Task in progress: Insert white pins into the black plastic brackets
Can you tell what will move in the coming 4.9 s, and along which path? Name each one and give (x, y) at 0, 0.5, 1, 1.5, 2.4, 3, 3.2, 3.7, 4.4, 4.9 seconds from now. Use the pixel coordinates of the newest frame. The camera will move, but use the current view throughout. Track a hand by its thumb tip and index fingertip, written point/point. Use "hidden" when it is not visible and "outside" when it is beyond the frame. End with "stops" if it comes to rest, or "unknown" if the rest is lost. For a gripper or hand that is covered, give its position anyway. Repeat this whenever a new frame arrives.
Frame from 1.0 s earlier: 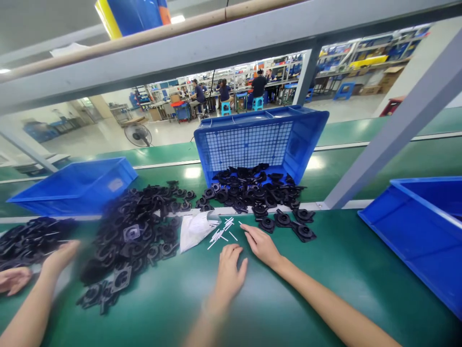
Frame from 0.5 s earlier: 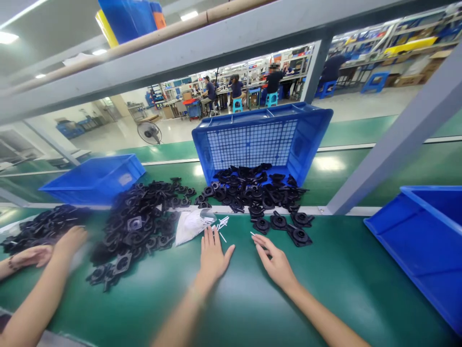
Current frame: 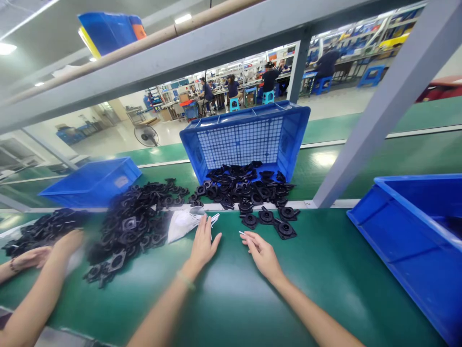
white pin: (242, 233) (241, 242) (240, 240) (246, 239) (238, 244) (224, 251) (224, 254) (224, 255) (223, 258) hidden
black plastic bracket: hidden hidden (206, 237) (215, 247) (215, 246) (217, 250) (217, 253) (218, 255) stops
left hand: (218, 236)/(211, 218) (228, 203)/(228, 201) (202, 230)/(206, 234) (210, 241)/(213, 246) (209, 245)/(213, 245) (211, 247)/(215, 247) (212, 249)/(216, 248) (212, 249)/(215, 254) (211, 248)/(214, 252) (213, 252)/(213, 255)
right hand: (248, 240)/(243, 234) (246, 242)/(243, 242) (244, 241)/(242, 240) (253, 241)/(251, 240) (243, 238)/(243, 240) (227, 257)/(220, 251) (227, 256)/(224, 254) (225, 257)/(224, 259) (223, 263)/(224, 263) (222, 262)/(221, 267)

